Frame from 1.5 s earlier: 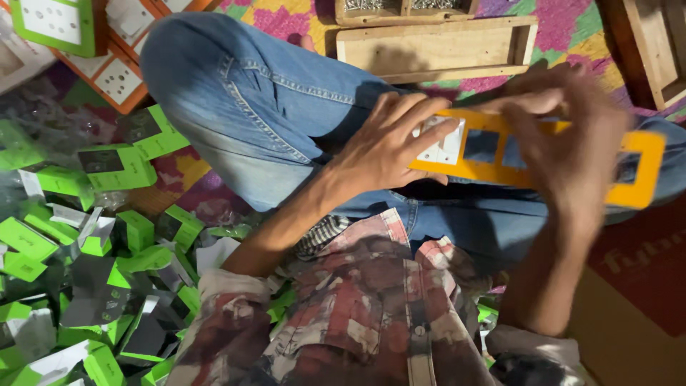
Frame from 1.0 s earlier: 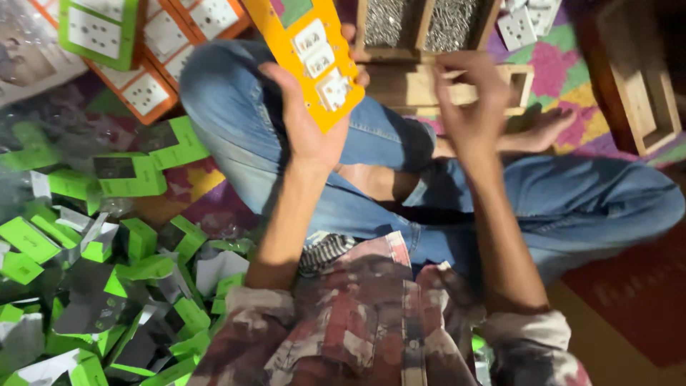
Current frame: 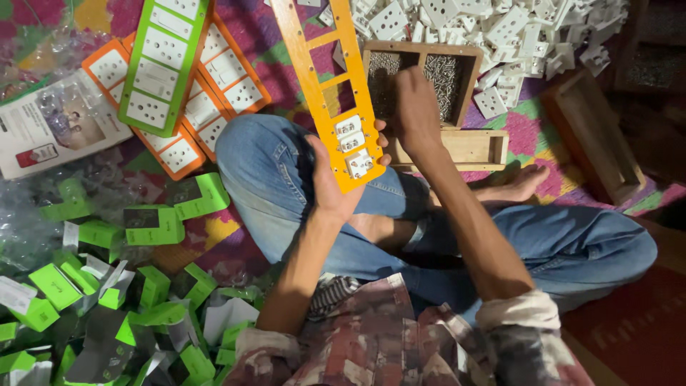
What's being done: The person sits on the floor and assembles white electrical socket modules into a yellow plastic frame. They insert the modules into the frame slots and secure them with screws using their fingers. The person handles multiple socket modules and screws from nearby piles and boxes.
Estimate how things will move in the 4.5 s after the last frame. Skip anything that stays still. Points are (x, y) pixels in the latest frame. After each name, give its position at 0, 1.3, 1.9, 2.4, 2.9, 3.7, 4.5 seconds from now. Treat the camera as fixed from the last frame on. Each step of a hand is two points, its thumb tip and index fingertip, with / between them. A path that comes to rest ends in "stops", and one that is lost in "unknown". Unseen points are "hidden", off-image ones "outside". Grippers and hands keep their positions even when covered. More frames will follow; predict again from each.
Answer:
yellow plastic frame with white socket modules: (328, 77) (396, 71) (398, 83) (395, 80) (397, 81) (399, 85) (402, 87)
left hand: (306, 136)/(363, 114) (351, 146)/(389, 137) (351, 143)/(394, 139) (351, 143)/(392, 137) (353, 143)/(393, 138) stops
right hand: (400, 96)/(396, 81) (407, 149)/(412, 143) (406, 150)/(412, 146) (409, 151)/(413, 146) (410, 152)/(413, 146) (409, 150)/(414, 142) (404, 151)/(411, 146)

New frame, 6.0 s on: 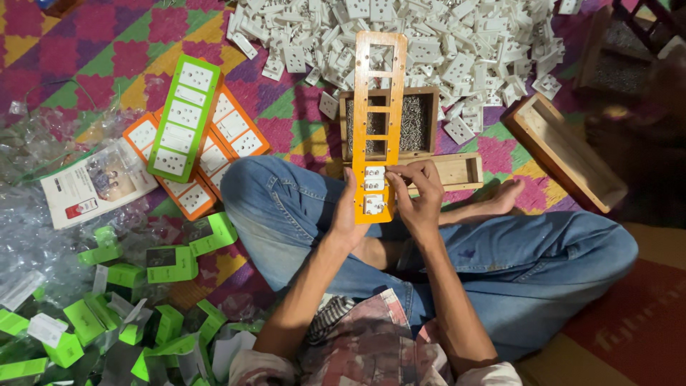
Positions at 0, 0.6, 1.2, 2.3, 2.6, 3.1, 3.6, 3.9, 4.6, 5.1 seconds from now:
yellow plastic frame with white socket modules: (377, 124) (375, 126) (374, 128) (369, 130) (369, 126) (364, 124) (356, 121) (352, 121) stops
left hand: (345, 172)/(378, 167) (344, 171)/(378, 166) (344, 169)/(375, 163) (341, 165)/(371, 158) (338, 163)/(369, 157) (335, 163)/(362, 152) (332, 161)/(361, 155) (323, 153)/(353, 146) (324, 156)/(354, 149) (323, 155)/(358, 149)
right hand: (390, 175)/(393, 167) (389, 176)/(392, 167) (385, 174)/(390, 167) (383, 171)/(383, 164) (383, 169)/(383, 161) (386, 167)/(383, 157) (379, 166)/(384, 161) (363, 163)/(369, 159) (369, 165)/(369, 154) (365, 161)/(371, 153)

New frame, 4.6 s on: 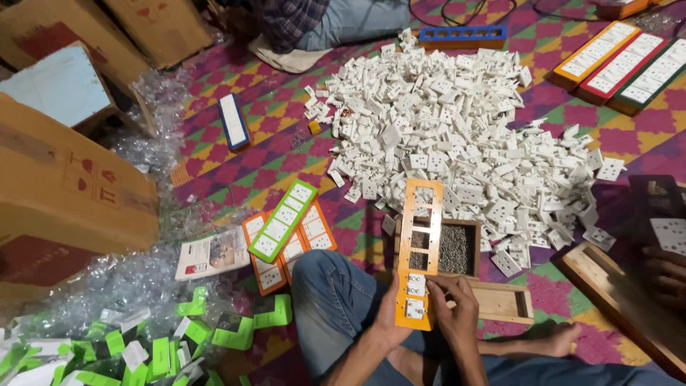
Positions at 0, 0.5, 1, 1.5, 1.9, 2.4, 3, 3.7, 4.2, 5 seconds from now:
right hand: (430, 285)/(430, 275) (426, 281)/(433, 275) (427, 285)/(432, 285) (426, 284)/(432, 275) (428, 284)/(434, 280) (411, 279)/(413, 274) (427, 286)/(429, 270) (429, 298)/(438, 288) stops

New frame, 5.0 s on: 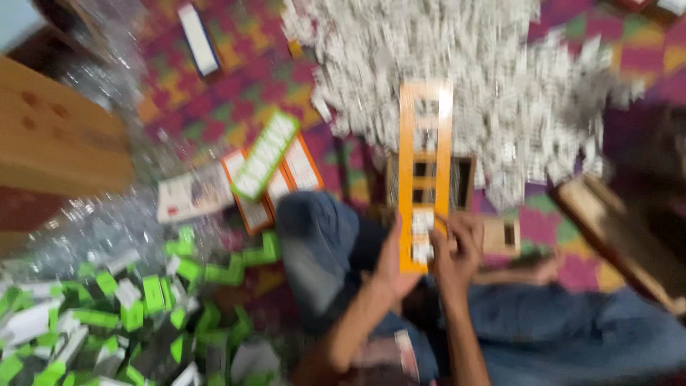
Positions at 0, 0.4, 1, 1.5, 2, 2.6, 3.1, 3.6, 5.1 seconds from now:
yellow plastic frame with white socket modules: (424, 175) (434, 181) (444, 187) (489, 195) (439, 201) (409, 195) (405, 193) (412, 194) (409, 184)
left hand: (397, 215)/(426, 212) (401, 215)/(436, 216) (409, 218)/(442, 218) (450, 244)/(431, 206) (427, 238)/(432, 229) (410, 223)/(415, 218) (411, 225)/(410, 213) (418, 228)/(415, 218) (412, 219)/(410, 213)
right hand: (435, 231)/(442, 219) (441, 229)/(452, 227) (450, 231)/(459, 227) (475, 231)/(478, 217) (462, 223)/(461, 212) (467, 198)/(460, 185) (467, 190)/(466, 184) (473, 219)/(476, 214) (464, 238)/(461, 236)

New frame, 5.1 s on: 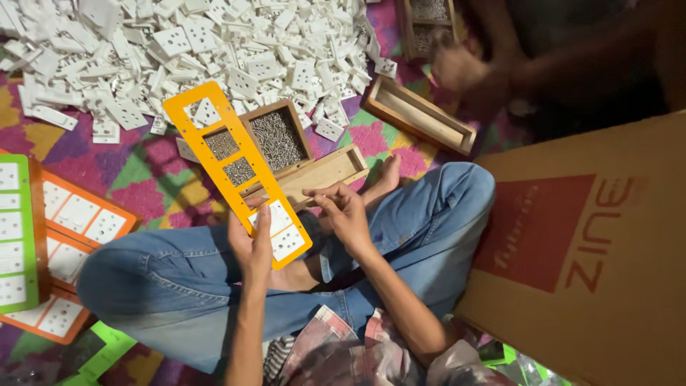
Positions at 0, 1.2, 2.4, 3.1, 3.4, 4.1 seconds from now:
yellow plastic frame with white socket modules: (238, 175) (243, 176) (279, 178) (299, 194) (313, 195) (316, 178)
left hand: (265, 209)/(259, 204) (268, 207)/(263, 205) (295, 220)/(287, 213) (301, 246)/(291, 236) (313, 249)/(303, 242) (317, 254)/(300, 242)
right hand: (321, 194)/(318, 194) (324, 204)/(314, 195) (313, 218)/(313, 215) (320, 243)/(317, 227) stops

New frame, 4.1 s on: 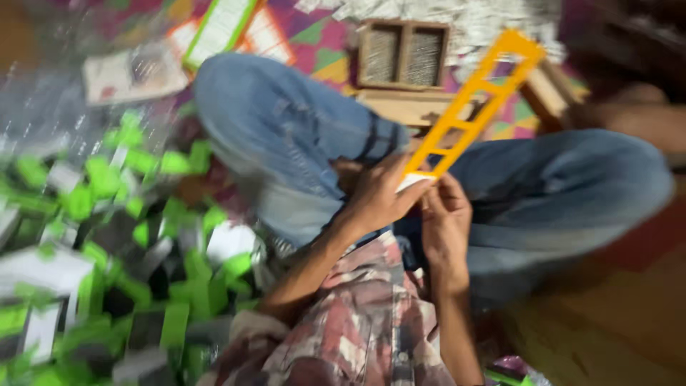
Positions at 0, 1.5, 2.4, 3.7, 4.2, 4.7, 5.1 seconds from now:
yellow plastic frame with white socket modules: (467, 116) (406, 99) (395, 124) (288, 100) (302, 108) (301, 101) (296, 80)
left hand: (427, 183)/(418, 164) (384, 166)/(371, 156) (358, 194)/(344, 181) (313, 164)/(300, 154) (310, 156)/(300, 148) (301, 117)/(300, 114) (300, 102)/(297, 99)
right hand: (429, 187)/(429, 170) (394, 177)/(395, 160) (377, 204)/(382, 187) (331, 161)/(328, 142) (332, 164)/(334, 143) (325, 128)/(325, 108) (321, 112)/(323, 92)

